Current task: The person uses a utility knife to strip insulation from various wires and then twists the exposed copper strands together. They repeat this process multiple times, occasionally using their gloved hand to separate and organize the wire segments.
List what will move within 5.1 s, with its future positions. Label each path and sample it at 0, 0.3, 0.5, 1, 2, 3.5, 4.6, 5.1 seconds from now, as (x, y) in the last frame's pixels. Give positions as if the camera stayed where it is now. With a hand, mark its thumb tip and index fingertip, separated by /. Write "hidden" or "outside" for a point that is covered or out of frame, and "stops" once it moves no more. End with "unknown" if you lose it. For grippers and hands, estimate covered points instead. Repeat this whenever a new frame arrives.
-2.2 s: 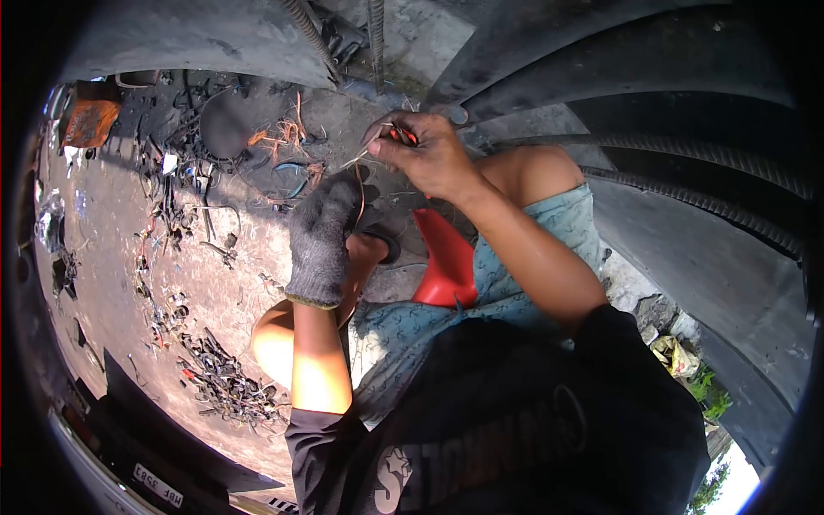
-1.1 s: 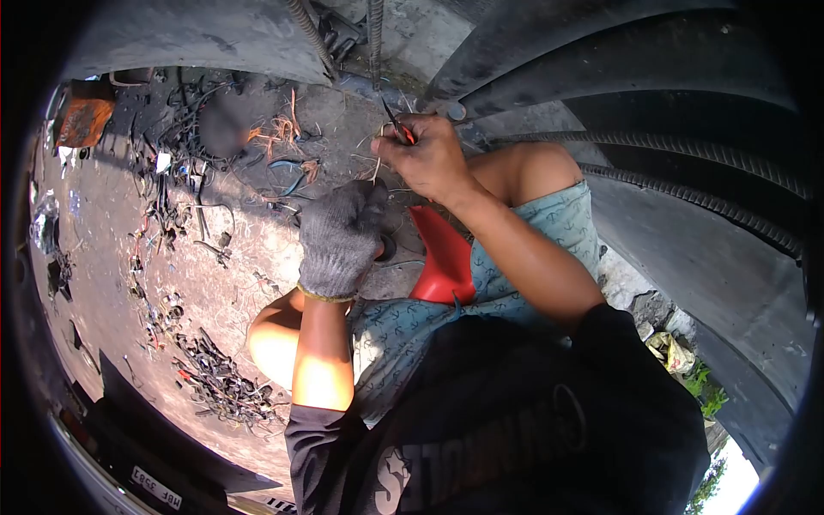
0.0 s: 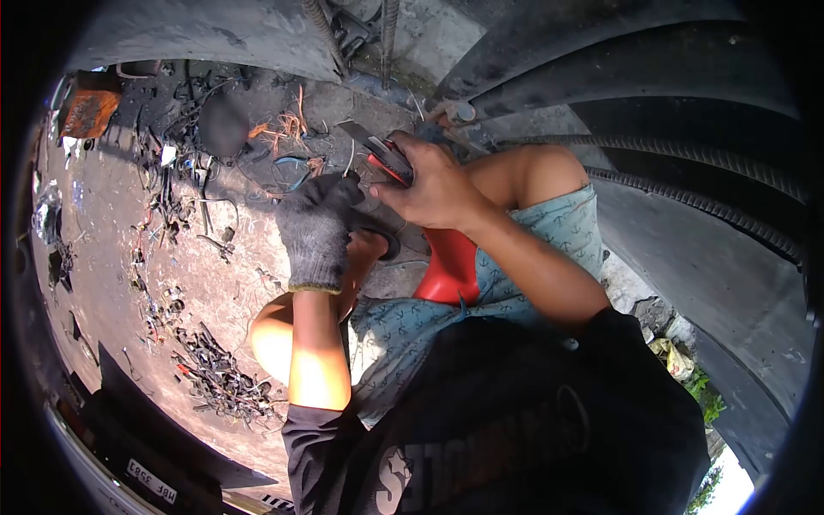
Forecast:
orange and black utility knife: (386, 158) (410, 119) (416, 120) (424, 130) (374, 175) (396, 136) (402, 131) (370, 186)
thin copper wire with white insulation: (352, 154) (369, 152) (371, 152) (347, 130) (347, 127) (377, 152) (346, 151) (341, 144)
left hand: (348, 185)/(348, 180) (355, 186)/(347, 179) (351, 188)/(345, 179) (344, 189)/(352, 181) (329, 186)/(332, 181) (372, 194)/(377, 182) (347, 197)/(353, 191) (335, 199)/(338, 186)
right hand: (376, 175)/(383, 147) (380, 135)/(399, 123) (382, 133)/(401, 122) (387, 120)/(401, 111) (390, 189)/(369, 164) (363, 156)/(367, 148) (409, 157)/(403, 141) (386, 200)/(373, 180)

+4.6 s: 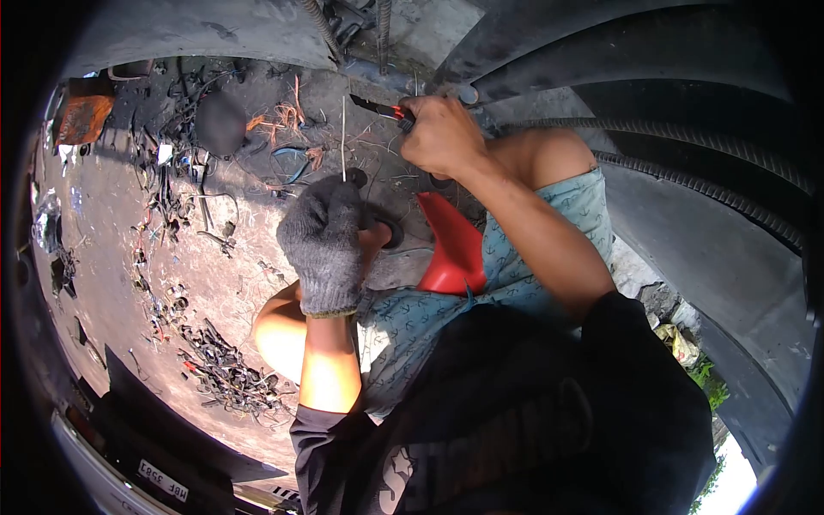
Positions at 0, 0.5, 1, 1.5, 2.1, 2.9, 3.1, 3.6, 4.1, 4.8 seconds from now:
orange and black utility knife: (403, 116) (371, 174) (380, 162) (370, 173) (373, 143) (367, 173) (368, 174) (382, 131) (386, 147) (391, 126)
thin copper wire with white insulation: (344, 139) (338, 132) (331, 135) (333, 136) (306, 149) (347, 135) (346, 135) (340, 165) (353, 150) (373, 152)
left hand: (347, 187)/(353, 180) (335, 189)/(337, 176) (327, 183)/(324, 170) (331, 183)/(335, 167) (307, 195)/(313, 174) (328, 179)/(334, 170) (332, 180)/(338, 172) (331, 204)/(338, 194) (341, 194)/(346, 181) (370, 188)/(370, 174)
right hand: (411, 143)/(404, 126) (389, 189)/(374, 168) (392, 176)/(376, 155) (394, 192)/(369, 171) (377, 161)/(373, 137) (396, 190)/(377, 172) (396, 193)/(372, 173) (407, 155)/(397, 137) (350, 157)/(353, 159) (364, 148)/(372, 146)

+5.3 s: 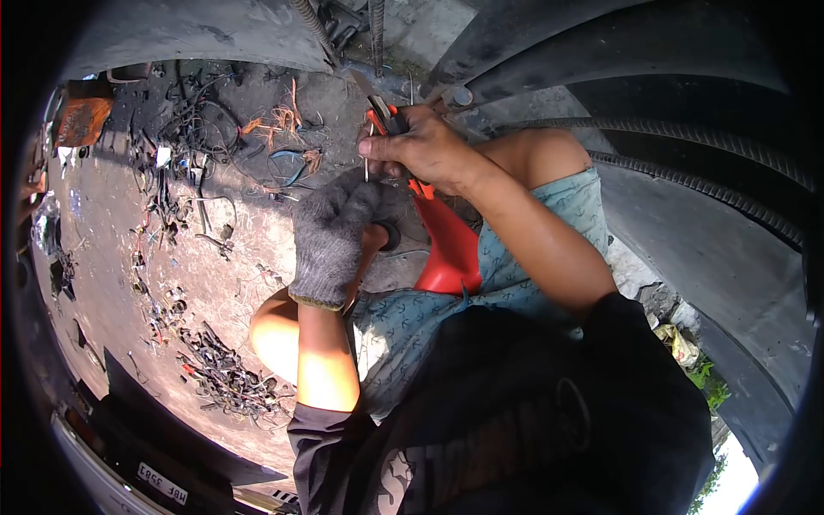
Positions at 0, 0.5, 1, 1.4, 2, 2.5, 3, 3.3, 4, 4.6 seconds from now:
orange and black utility knife: (391, 129) (370, 172) (409, 114) (367, 157) (362, 180) (367, 135) (351, 180) (352, 184) (357, 168) (360, 176)
thin copper wire with white insulation: (368, 153) (342, 137) (380, 163) (312, 155) (337, 155) (294, 162) (327, 153) (327, 165) (308, 181) (325, 159)
left hand: (364, 187)/(366, 167) (338, 185)/(342, 174) (353, 200)/(354, 186) (302, 195)/(310, 174) (325, 185)/(328, 172) (289, 196)/(296, 180) (316, 184)/(322, 175) (316, 191)/(322, 182) (296, 200)/(308, 190) (332, 190)/(339, 184)
right hand: (357, 146)/(360, 147) (381, 189)/(381, 171) (404, 156)/(392, 145) (361, 174)/(364, 158) (382, 196)/(370, 179) (368, 150)/(372, 138) (361, 193)/(359, 177) (379, 201)/(366, 185) (361, 183)/(362, 166) (371, 193)/(367, 175)

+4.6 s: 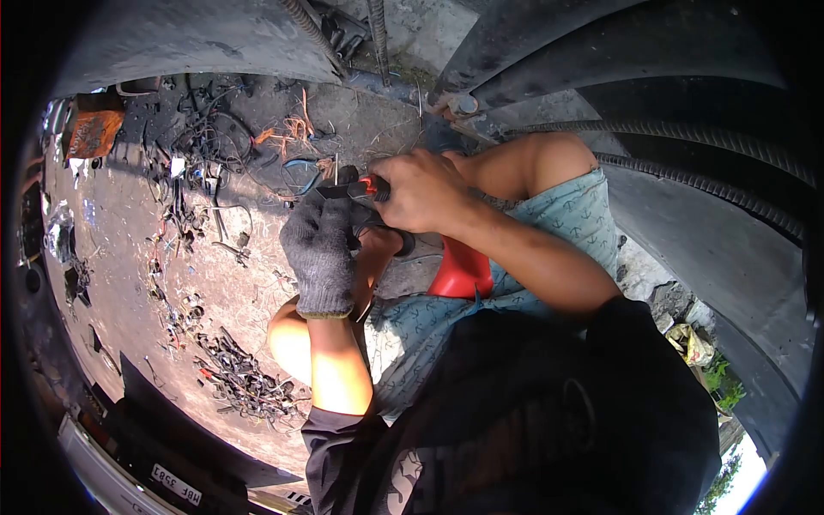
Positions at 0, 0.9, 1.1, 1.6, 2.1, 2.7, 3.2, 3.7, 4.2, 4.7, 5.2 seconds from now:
orange and black utility knife: (371, 187) (373, 192) (398, 134) (375, 177) (378, 185) (374, 188) (391, 137) (376, 178) (374, 188) (375, 169) (370, 188)
thin copper wire with white insulation: (336, 171) (338, 183) (345, 195) (315, 183) (338, 174) (344, 180) (318, 198) (329, 188) (344, 183) (322, 192) (333, 187)
left hand: (344, 201)/(351, 195) (336, 201)/(338, 188) (330, 206)/(330, 194) (325, 198)/(332, 186) (343, 194)/(349, 173) (341, 198)/(346, 182) (320, 211)/(326, 196) (330, 200)/(344, 190) (346, 197)/(347, 184) (324, 207)/(332, 195) (332, 205)/(333, 190)
right hand: (382, 202)/(377, 185) (385, 202)/(377, 191) (396, 162)/(393, 152) (377, 192)/(377, 179) (394, 201)/(387, 184) (400, 204)/(390, 190) (398, 154)/(400, 145) (381, 192)/(379, 178) (392, 204)/(382, 187) (381, 180)/(380, 167) (381, 203)/(378, 188)

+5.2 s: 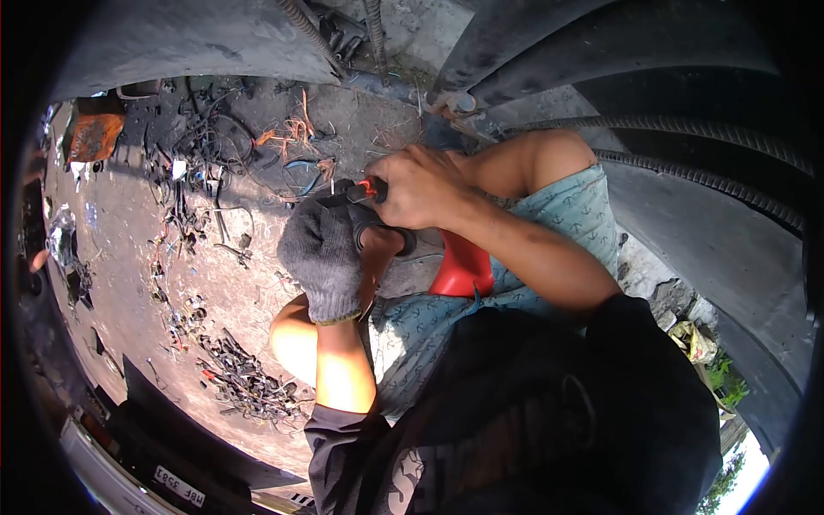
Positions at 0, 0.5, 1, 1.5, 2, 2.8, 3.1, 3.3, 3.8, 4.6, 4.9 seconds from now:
orange and black utility knife: (369, 188) (390, 143) (381, 191) (375, 192) (389, 144) (386, 204) (398, 193) (406, 182) (401, 174) (396, 172) (416, 186)
thin copper wire with white insulation: (332, 187) (345, 198) (339, 191) (332, 195) (325, 199) (319, 208) (344, 195) (343, 185) (342, 180) (362, 191) (359, 192)
left hand: (331, 205)/(332, 191) (340, 216)/(345, 198) (338, 202)/(340, 185) (341, 198)/(343, 181) (325, 202)/(329, 182) (264, 217)/(272, 174) (348, 215)/(339, 179) (353, 210)/(336, 178) (357, 210)/(347, 181) (357, 199)/(345, 198) (328, 192)/(321, 196)
right hand: (380, 203)/(377, 188) (409, 157)/(406, 149) (391, 205)/(388, 191) (399, 208)/(383, 191) (382, 160)/(394, 157) (359, 228)/(355, 216) (370, 212)/(374, 201) (373, 201)/(373, 194) (371, 196)/(372, 188) (379, 192)/(392, 185) (384, 195)/(404, 197)

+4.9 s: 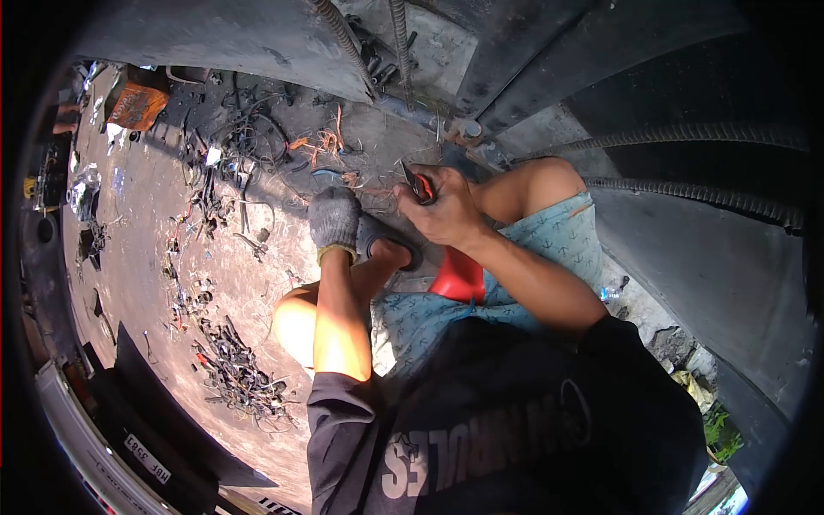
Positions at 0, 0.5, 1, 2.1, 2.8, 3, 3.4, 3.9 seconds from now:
orange and black utility knife: (422, 188) (460, 165) (492, 184) (465, 183) (452, 203) (442, 216) (447, 242) (455, 193)
thin copper wire with white insulation: (376, 193) (392, 189) (426, 163) (406, 195) (370, 226) (381, 229) (405, 271) (408, 233)
left hand: (349, 194)/(343, 197) (322, 193)/(307, 190) (394, 220)/(385, 193) (179, 304)/(218, 312) (318, 268)/(305, 246) (296, 308)/(248, 283) (449, 306)/(411, 229) (412, 255)/(398, 233)
right hand: (395, 191)/(412, 196) (426, 167)/(448, 186) (466, 148)/(476, 160) (425, 189)/(422, 177) (424, 229)/(433, 220) (425, 235)/(436, 224) (417, 278)/(419, 266) (423, 225)/(427, 213)

